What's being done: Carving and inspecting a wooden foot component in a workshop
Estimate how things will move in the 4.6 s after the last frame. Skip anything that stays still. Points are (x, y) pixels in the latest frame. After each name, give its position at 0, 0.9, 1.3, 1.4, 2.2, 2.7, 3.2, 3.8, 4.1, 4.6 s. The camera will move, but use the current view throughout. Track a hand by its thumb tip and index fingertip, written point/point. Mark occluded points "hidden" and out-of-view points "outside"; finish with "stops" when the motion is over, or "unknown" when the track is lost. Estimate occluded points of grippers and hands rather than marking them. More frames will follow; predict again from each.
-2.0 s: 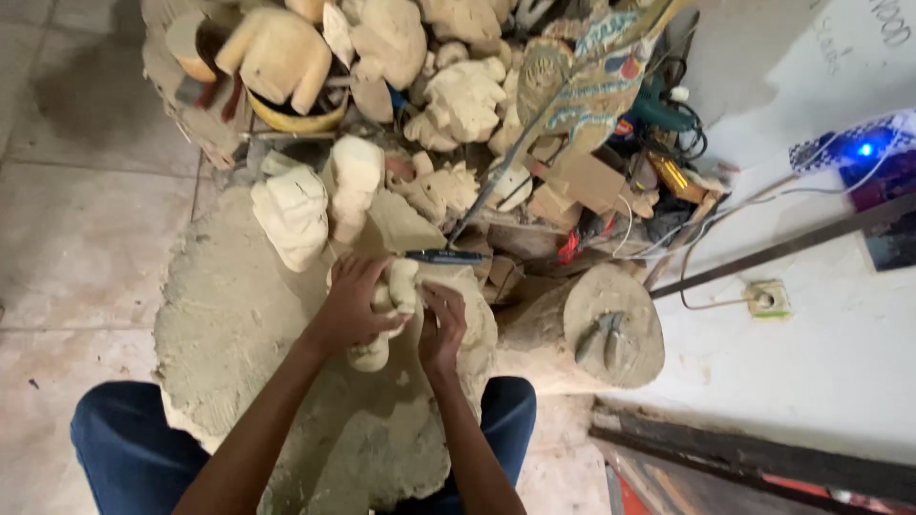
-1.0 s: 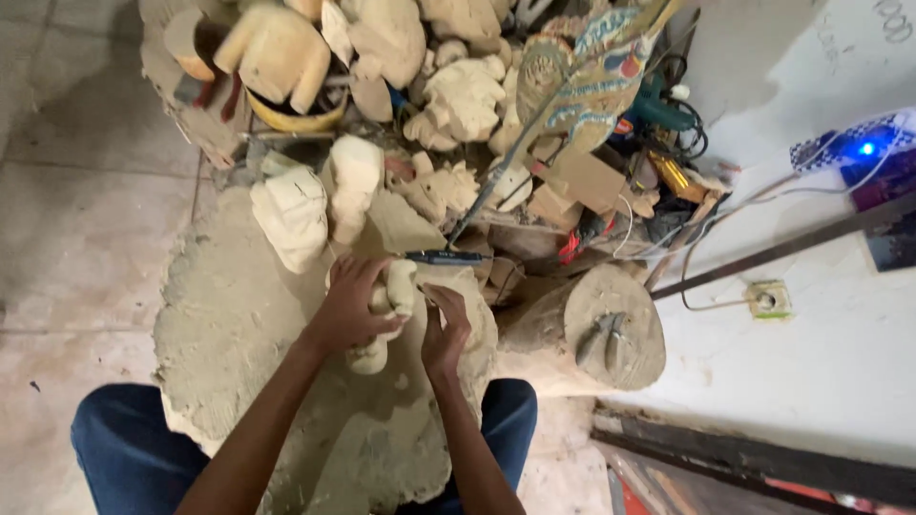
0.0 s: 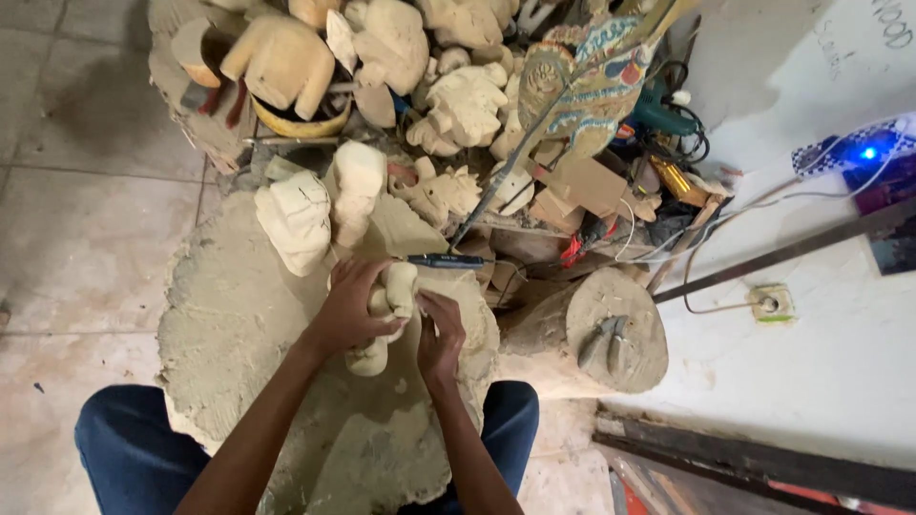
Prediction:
small folded sandpaper piece: (419, 299) (415, 299) (413, 298) (418, 298) (415, 299) (405, 311) (408, 308) (417, 304) (410, 309) (405, 311)
left hand: (405, 329)/(392, 264) (406, 330)/(405, 270) (408, 326)/(403, 268) (411, 327)/(400, 266) (408, 328)/(401, 267) (404, 324)/(402, 268) (408, 333)/(408, 275) stops
right hand: (427, 305)/(418, 294) (425, 304)/(411, 297) (423, 303)/(408, 296) (428, 304)/(417, 295) (422, 304)/(413, 296) (415, 309)/(405, 305) (416, 308)/(406, 303) (423, 312)/(413, 308) (422, 314)/(410, 309) (415, 316)/(403, 308)

